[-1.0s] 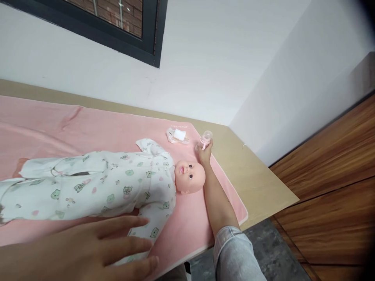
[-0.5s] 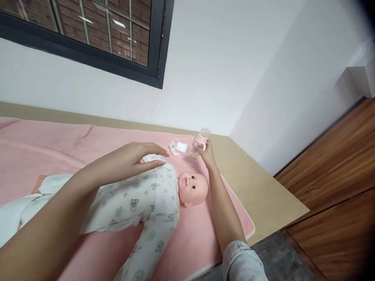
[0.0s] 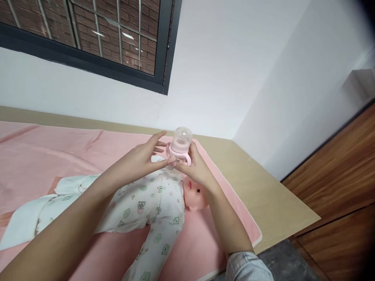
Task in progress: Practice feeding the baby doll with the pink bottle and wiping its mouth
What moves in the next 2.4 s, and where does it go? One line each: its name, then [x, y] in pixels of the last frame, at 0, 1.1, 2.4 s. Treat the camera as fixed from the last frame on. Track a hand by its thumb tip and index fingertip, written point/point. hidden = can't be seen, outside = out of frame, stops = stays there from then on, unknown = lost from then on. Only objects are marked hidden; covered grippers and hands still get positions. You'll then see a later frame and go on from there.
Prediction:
pink baby bottle: [178, 152] [166, 161] [117, 150]
clear bottle cap: [183, 137] [176, 148] [204, 166]
left hand: [174, 161]/[169, 133] [170, 167]/[175, 153] [122, 152]/[118, 142]
right hand: [172, 163]/[179, 140] [166, 161]/[169, 145] [201, 167]/[211, 159]

